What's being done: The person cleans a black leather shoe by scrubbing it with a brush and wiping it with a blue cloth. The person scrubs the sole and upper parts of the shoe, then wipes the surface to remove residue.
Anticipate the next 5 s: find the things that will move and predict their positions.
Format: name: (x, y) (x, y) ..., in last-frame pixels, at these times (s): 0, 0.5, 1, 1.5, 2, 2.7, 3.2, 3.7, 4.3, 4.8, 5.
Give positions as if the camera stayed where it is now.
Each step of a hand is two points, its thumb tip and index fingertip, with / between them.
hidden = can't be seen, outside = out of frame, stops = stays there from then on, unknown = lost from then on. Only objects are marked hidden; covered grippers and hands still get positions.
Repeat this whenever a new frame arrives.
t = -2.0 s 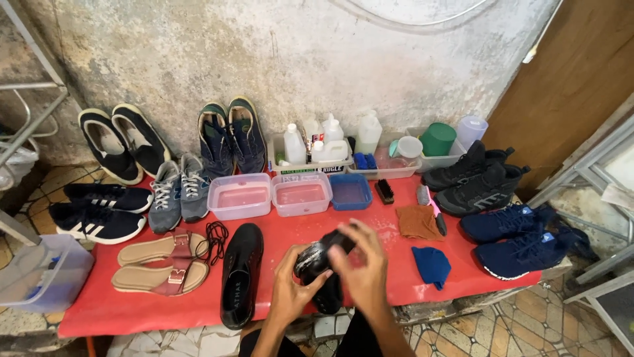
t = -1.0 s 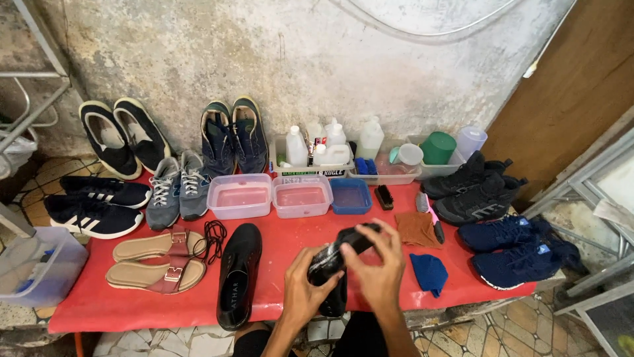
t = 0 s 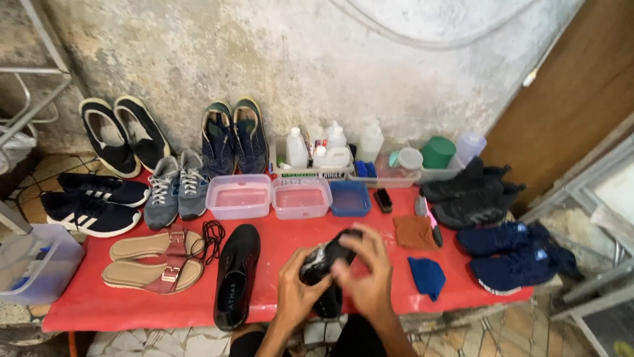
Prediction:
black leather shoe: (321, 278) (319, 277) (319, 276) (312, 277) (312, 279) (308, 283) (322, 275) (331, 273) (335, 283) (335, 275) (333, 262)
black shoe brush: (344, 246) (366, 244) (371, 244) (394, 254) (393, 265) (406, 269) stops
blue cloth: (427, 277) (427, 277) (427, 277) (427, 277) (427, 277) (432, 263) (349, 256) (363, 243) (363, 254) (355, 234) (338, 247)
left hand: (334, 273)/(324, 250) (332, 276)/(317, 253) (331, 275)/(313, 252) (319, 277)/(293, 258) (317, 279)/(292, 259) (309, 283)/(290, 260) (329, 272)/(311, 253) (345, 264)/(333, 246) (344, 287)/(334, 246) (353, 268)/(335, 229) (343, 258)/(335, 242)
right hand: (338, 263)/(341, 242) (340, 255)/(339, 237) (344, 246)/(342, 235) (378, 247)/(376, 245) (359, 277)/(376, 264) (433, 264)/(435, 276) (347, 260)/(341, 250) (348, 259)/(350, 233) (362, 263)/(352, 243) (345, 254)/(355, 228) (331, 268)/(333, 246)

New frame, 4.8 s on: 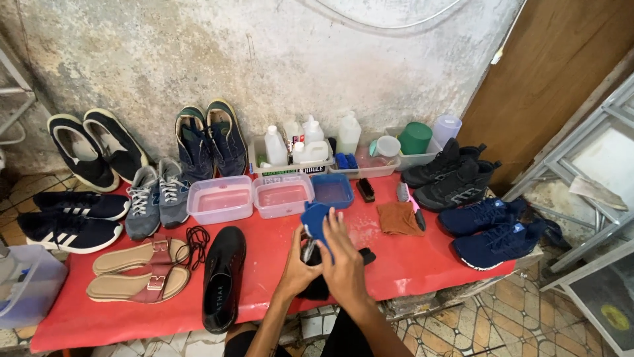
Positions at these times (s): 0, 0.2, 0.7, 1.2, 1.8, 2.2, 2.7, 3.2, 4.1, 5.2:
black leather shoe: (314, 266) (311, 254) (312, 259) (314, 258) (314, 255) (313, 242) (316, 251) (321, 252) (303, 293) (304, 303)
blue cloth: (317, 222) (303, 236) (310, 224) (300, 223) (316, 218) (297, 248) (317, 210) (328, 208) (298, 252) (295, 261)
left hand: (331, 257)/(311, 221) (320, 248)/(312, 233) (329, 255)/(311, 223) (330, 268)/(301, 229) (327, 260)/(306, 233) (327, 261)/(304, 232) (328, 258)/(305, 228) (333, 265)/(310, 227) (323, 274)/(309, 268) (320, 287)/(312, 269)
right hand: (320, 244)/(327, 218) (308, 260)/(307, 237) (323, 238)/(324, 217) (314, 214)/(325, 232) (324, 228)/(315, 215) (307, 269)/(303, 255) (324, 215)/(322, 227) (333, 207)/(326, 217) (318, 253)/(306, 242) (310, 259)/(297, 263)

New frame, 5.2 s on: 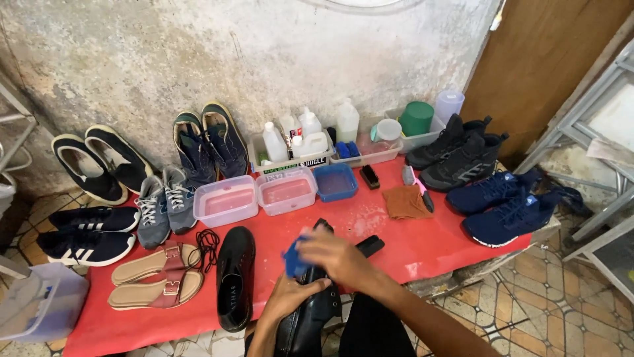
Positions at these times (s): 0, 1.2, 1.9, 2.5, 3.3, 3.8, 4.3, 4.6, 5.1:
black leather shoe: (311, 297) (309, 287) (308, 290) (312, 299) (302, 255) (295, 253) (288, 256) (288, 258) (277, 266)
blue cloth: (294, 258) (324, 236) (316, 229) (296, 259) (315, 219) (315, 225) (284, 228) (288, 230) (396, 223)
left hand: (326, 280)/(316, 263) (311, 303)/(302, 269) (306, 306)/(302, 277) (318, 304)/(307, 278) (298, 265)/(287, 236) (292, 254)/(275, 218) (305, 253)/(285, 223) (303, 249)/(282, 229) (272, 252)/(249, 249)
right hand: (312, 254)/(299, 259) (328, 239)/(324, 230) (320, 231)/(308, 226) (309, 252)/(295, 246) (321, 227)/(315, 219) (317, 232)/(312, 228) (288, 236)/(286, 226) (292, 236)/(290, 224) (397, 222)/(398, 218)

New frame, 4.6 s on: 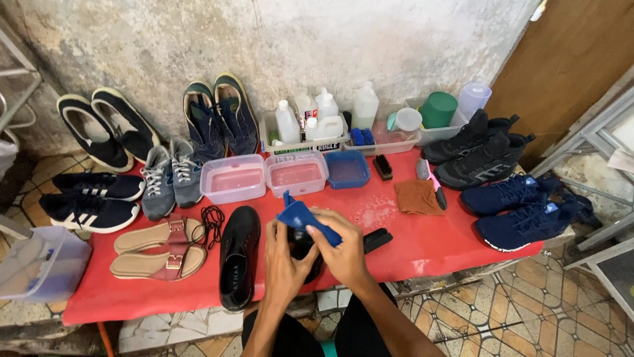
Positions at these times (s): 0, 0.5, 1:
black leather shoe: (301, 248) (289, 254) (281, 260)
blue cloth: (305, 219) (411, 219) (438, 228)
left hand: (317, 239)/(297, 216) (285, 240)/(260, 234) (262, 242)/(247, 244)
right hand: (309, 227)/(307, 214) (413, 218)/(413, 214) (384, 245)/(404, 223)

